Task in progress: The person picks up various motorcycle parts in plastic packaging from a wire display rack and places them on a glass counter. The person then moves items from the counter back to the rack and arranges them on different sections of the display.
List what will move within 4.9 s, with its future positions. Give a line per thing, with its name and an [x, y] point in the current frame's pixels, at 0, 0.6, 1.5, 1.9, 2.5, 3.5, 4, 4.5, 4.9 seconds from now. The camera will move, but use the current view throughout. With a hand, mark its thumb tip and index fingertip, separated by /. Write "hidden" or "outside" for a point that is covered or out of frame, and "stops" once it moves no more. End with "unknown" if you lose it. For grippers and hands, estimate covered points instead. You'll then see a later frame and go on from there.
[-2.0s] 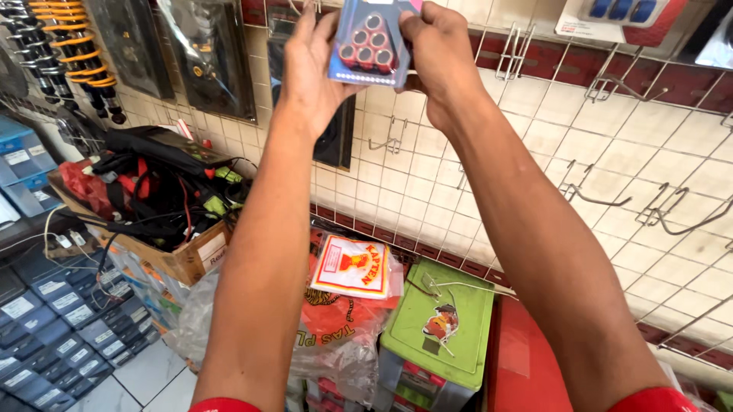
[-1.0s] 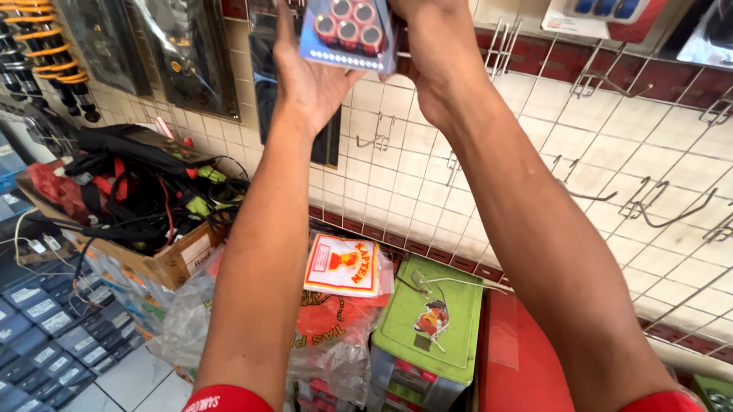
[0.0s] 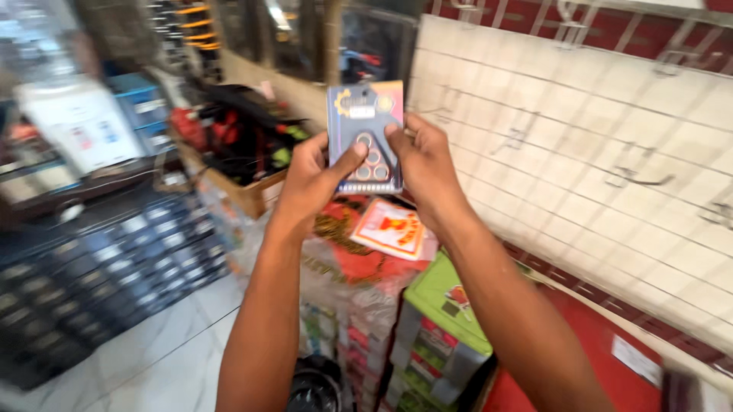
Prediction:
blister pack of red roller weights: [366, 137] [254, 356] outside hidden hidden hidden hidden hidden hidden
left hand: [362, 145]/[366, 137] [263, 377]/[258, 370] outside unknown
right hand: [387, 126]/[374, 122] [276, 366]/[264, 344] outside unknown

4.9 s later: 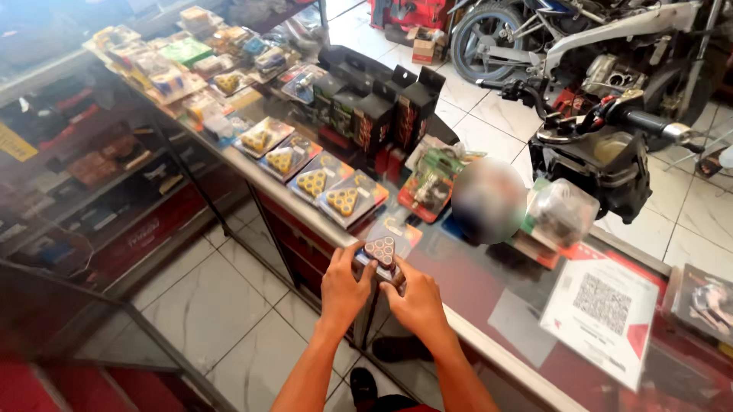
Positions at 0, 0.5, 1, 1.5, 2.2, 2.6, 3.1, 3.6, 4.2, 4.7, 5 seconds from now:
left hand: [374, 266]/[362, 247] [370, 248]/[359, 234] [348, 217]/[347, 201] [346, 220]/[343, 205] [347, 219]/[343, 201] [348, 220]/[343, 198] [352, 219]/[347, 198] [311, 219]/[302, 202] [195, 219]/[183, 206] [104, 164]/[94, 152] [91, 115]/[82, 102]
right hand: [385, 289]/[391, 258] [374, 262]/[396, 241] [361, 250]/[386, 228] [356, 244]/[383, 233] [354, 244]/[380, 234] [376, 225]/[398, 216] [376, 225]/[397, 211] [322, 228]/[331, 210] [197, 225]/[196, 204] [124, 161]/[128, 143] [103, 115]/[108, 99]

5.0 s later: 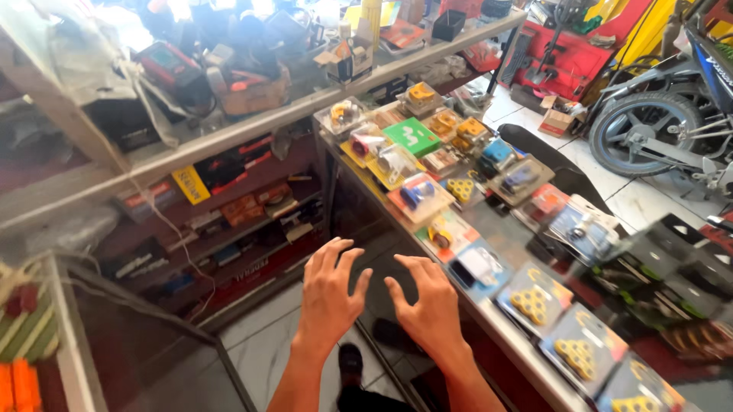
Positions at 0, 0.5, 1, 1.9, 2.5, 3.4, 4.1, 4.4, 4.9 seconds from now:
blister pack with orange-gold part: [420, 97] [420, 97] [430, 93] [443, 121] [440, 64] [216, 66] outside outside outside
left hand: [368, 271]/[359, 248] [383, 125]/[383, 108] [424, 76]/[415, 68] [441, 108]/[437, 108] [426, 41]/[429, 30] [192, 68]/[174, 64] outside outside outside
right hand: [389, 278]/[398, 253] [380, 154]/[392, 139] [401, 114]/[419, 108] [439, 90]/[443, 105] [447, 16]/[446, 15] [184, 6]/[187, 6] outside outside outside

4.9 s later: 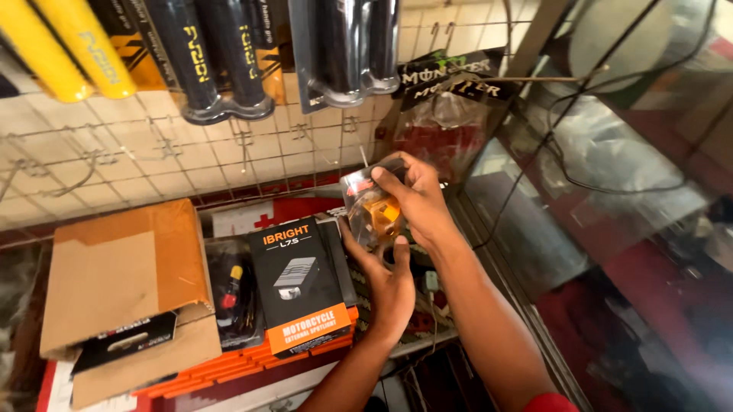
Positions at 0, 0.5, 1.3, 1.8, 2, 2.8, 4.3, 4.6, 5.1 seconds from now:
blister pack with orange-gold part: [377, 204] [388, 199] [371, 189] [352, 153] [350, 143] [348, 144] [364, 237] stops
left hand: [402, 239]/[342, 216] [410, 229]/[336, 211] [396, 213]/[329, 193] [385, 200]/[334, 170] [369, 197]/[325, 167] [343, 155]/[312, 152] [399, 255]/[379, 215] [462, 401]/[474, 357] outside
right hand: [376, 172]/[377, 173] [378, 162]/[379, 163] [367, 160]/[369, 161] [357, 125]/[357, 127] [357, 120]/[362, 108] [359, 166]/[361, 139] [412, 247]/[407, 219] [476, 351]/[472, 323] outside

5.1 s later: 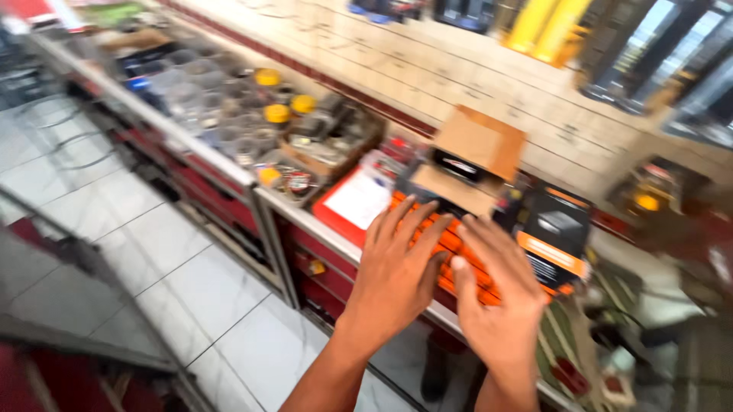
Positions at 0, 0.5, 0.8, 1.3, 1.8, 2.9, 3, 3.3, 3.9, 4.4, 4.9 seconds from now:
left hand: [437, 257]/[444, 217] [227, 278]/[204, 244] [137, 409]/[90, 392] outside unknown
right hand: [463, 259]/[467, 230] [245, 269]/[233, 241] [150, 391]/[121, 369] outside unknown

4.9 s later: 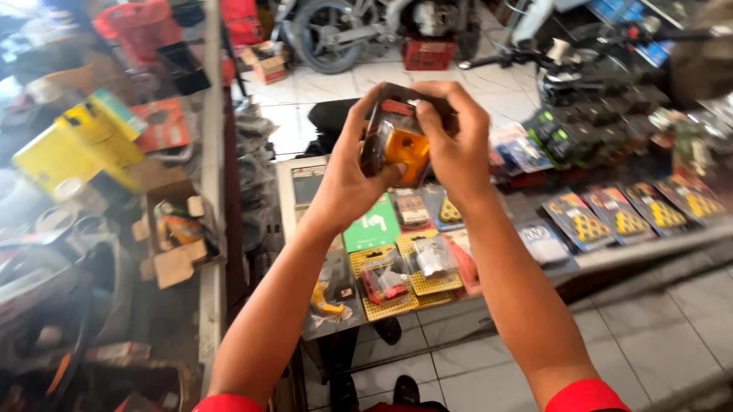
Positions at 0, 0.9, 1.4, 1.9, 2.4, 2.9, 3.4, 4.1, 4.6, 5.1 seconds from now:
blister pack with orange-gold part: [403, 140] outside outside outside outside hidden hidden hidden hidden hidden
left hand: [401, 175]/[379, 87] outside outside outside outside unknown
right hand: [421, 105]/[414, 92] outside outside outside outside unknown

